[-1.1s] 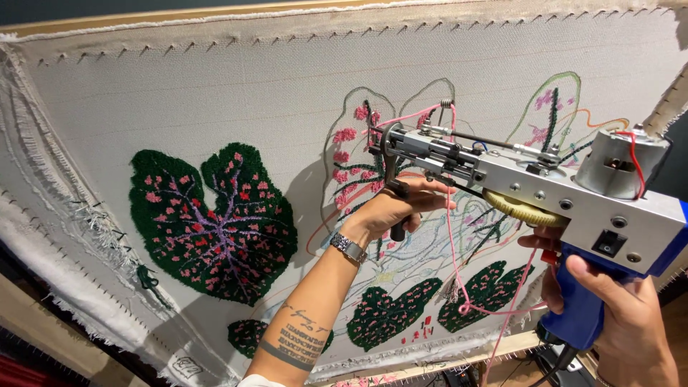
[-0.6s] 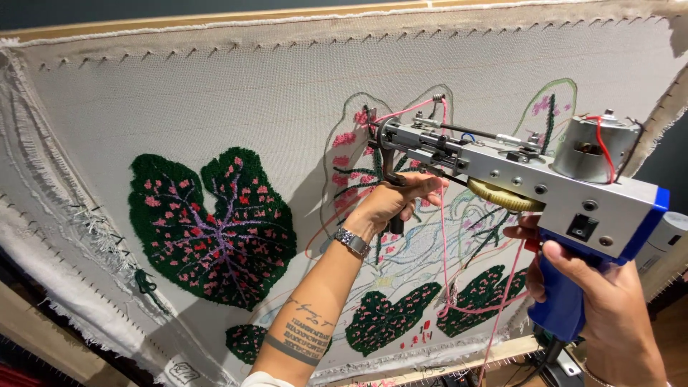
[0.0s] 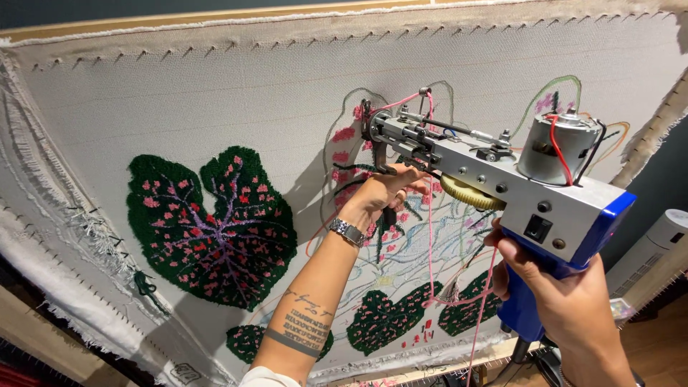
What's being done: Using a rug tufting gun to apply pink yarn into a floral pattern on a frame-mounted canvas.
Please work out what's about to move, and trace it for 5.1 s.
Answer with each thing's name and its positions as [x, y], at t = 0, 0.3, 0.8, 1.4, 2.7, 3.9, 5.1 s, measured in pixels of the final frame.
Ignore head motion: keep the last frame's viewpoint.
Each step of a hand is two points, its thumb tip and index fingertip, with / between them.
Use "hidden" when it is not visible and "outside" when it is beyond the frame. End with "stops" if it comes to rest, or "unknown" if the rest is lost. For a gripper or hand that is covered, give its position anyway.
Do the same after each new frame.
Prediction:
silver and blue tufting gun: [497, 185] [495, 184] [506, 185] [554, 206] [482, 267] [466, 310] [452, 321]
pink yarn strand: [431, 242] [432, 241] [446, 240] [475, 256] [431, 322] [441, 362] [430, 351]
left hand: [417, 168]/[428, 178] [417, 167]/[423, 180] [420, 166]/[423, 179] [438, 206]/[454, 187] [401, 268]/[405, 270] [401, 322]/[400, 320] [368, 326]/[366, 331]
right hand: [507, 249]/[514, 224] [503, 248]/[510, 228] [519, 256]/[525, 232] [589, 280]/[586, 236] [524, 315]/[511, 305] [503, 354]/[498, 347] [535, 349]/[505, 325]

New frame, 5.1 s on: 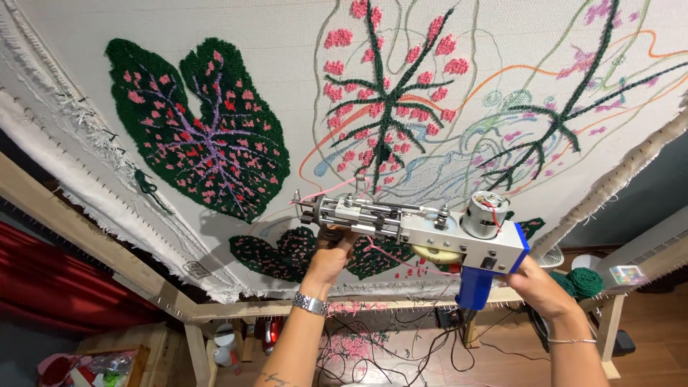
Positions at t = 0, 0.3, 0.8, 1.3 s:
silver and blue tufting gun: [439, 239] [428, 232] [478, 228] [632, 245]
pink yarn strand: [414, 264] [509, 272] [365, 175] [472, 256]
left hand: [357, 232]/[355, 237] [348, 231]/[346, 236] [388, 220]/[390, 221] [518, 212]/[524, 213]
right hand: [514, 275]/[493, 253] [547, 270]/[526, 272] [531, 297]/[518, 273] [600, 292]/[636, 292]

